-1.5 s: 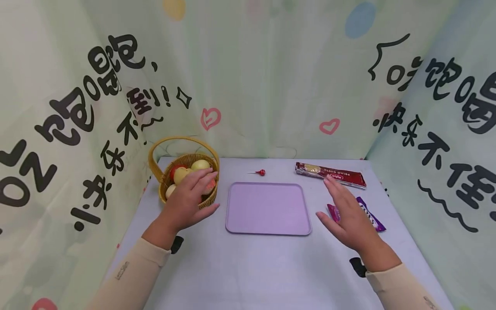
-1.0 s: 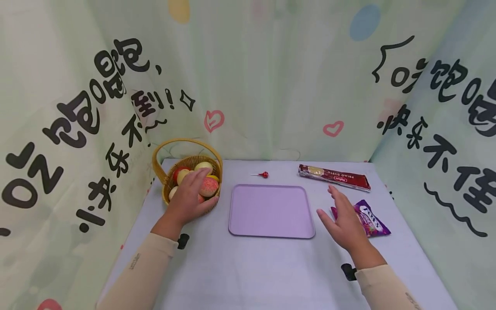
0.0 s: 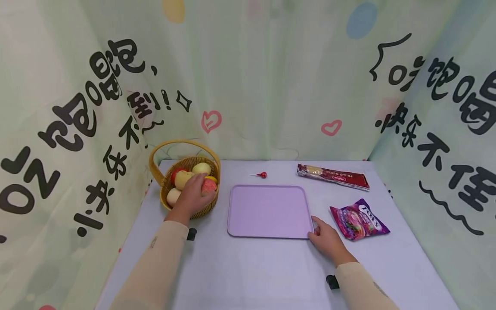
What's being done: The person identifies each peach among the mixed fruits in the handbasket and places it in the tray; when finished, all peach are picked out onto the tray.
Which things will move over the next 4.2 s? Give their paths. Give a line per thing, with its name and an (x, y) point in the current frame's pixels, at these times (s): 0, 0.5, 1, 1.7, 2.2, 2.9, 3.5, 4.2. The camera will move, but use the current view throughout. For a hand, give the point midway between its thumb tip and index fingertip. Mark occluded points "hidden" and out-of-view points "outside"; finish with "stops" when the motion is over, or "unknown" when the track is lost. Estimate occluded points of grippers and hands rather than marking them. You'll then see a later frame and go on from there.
red-pink peach: (208, 187) (209, 186) (209, 188) (209, 186) (223, 188) (240, 196) (245, 198) (246, 199)
left hand: (220, 183) (221, 183) (220, 185) (220, 184) (233, 185) (250, 194) (255, 197) (255, 195)

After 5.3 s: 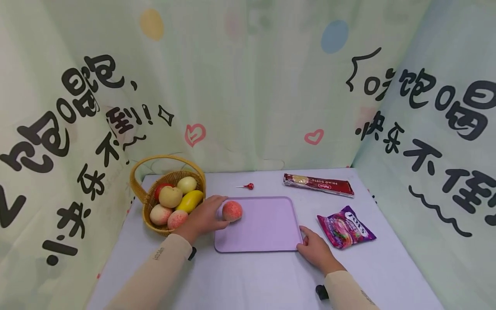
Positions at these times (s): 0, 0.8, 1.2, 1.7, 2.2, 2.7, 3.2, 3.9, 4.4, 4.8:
yellow peach with pink blush: (170, 196) (170, 196) (170, 196) (170, 196) (173, 195) (174, 196) (173, 197) (175, 197) (180, 195) (192, 193)
left hand: (236, 209) (209, 195) (197, 190) (187, 189) (184, 194) (184, 195) (184, 196) (186, 195) (192, 194) (203, 192)

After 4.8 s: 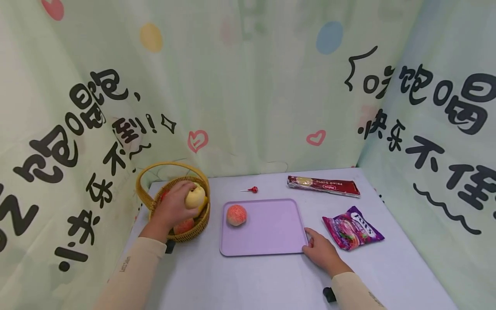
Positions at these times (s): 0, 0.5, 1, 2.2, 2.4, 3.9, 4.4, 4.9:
yellow peach with pink blush: (195, 197) (211, 196) (235, 198) (265, 204) (269, 209) (273, 213) (273, 211) (275, 200)
left hand: (206, 197) (224, 195) (247, 198) (276, 204) (280, 209) (283, 212) (284, 209) (277, 205)

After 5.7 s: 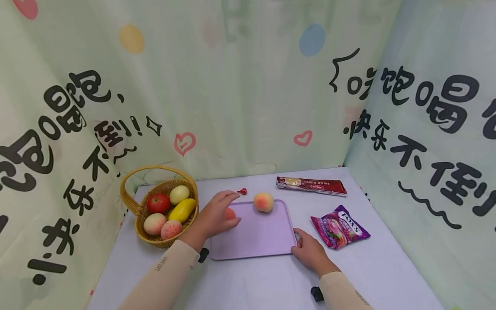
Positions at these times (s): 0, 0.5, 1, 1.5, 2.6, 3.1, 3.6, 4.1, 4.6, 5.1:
pink and cream speckled peach: (171, 229) (171, 229) (171, 229) hidden (172, 227) (173, 227) (172, 226) (171, 220) (172, 215) (180, 209)
left hand: (248, 207) (229, 199) (213, 200) (195, 208) (185, 219) (186, 221) (185, 220) (184, 215) (186, 209) (193, 203)

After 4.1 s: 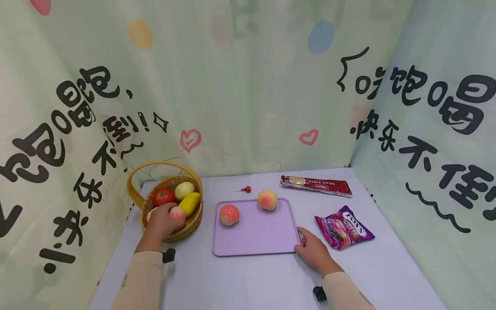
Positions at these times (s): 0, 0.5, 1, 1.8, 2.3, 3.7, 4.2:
pink and cream speckled peach: (176, 215) (177, 210) (185, 205) (196, 207) (206, 214) (232, 238) (235, 241)
left hand: (189, 211) (191, 205) (198, 200) (209, 202) (221, 210) (245, 233) (248, 235)

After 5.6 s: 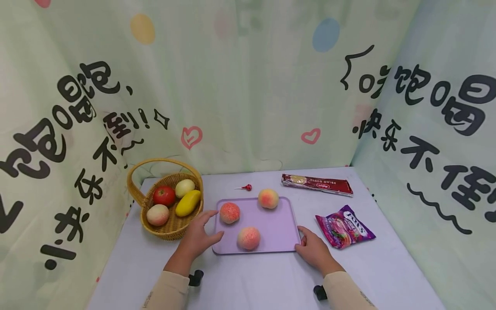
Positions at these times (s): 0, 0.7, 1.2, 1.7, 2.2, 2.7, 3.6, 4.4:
pale cream-pink peach: (158, 215) (158, 215) (158, 215) (158, 215) (158, 215) (161, 212) (166, 213) (168, 215)
left hand: (229, 221) (203, 208) (191, 202) (184, 201) (180, 199) (179, 200) (178, 207) (182, 211)

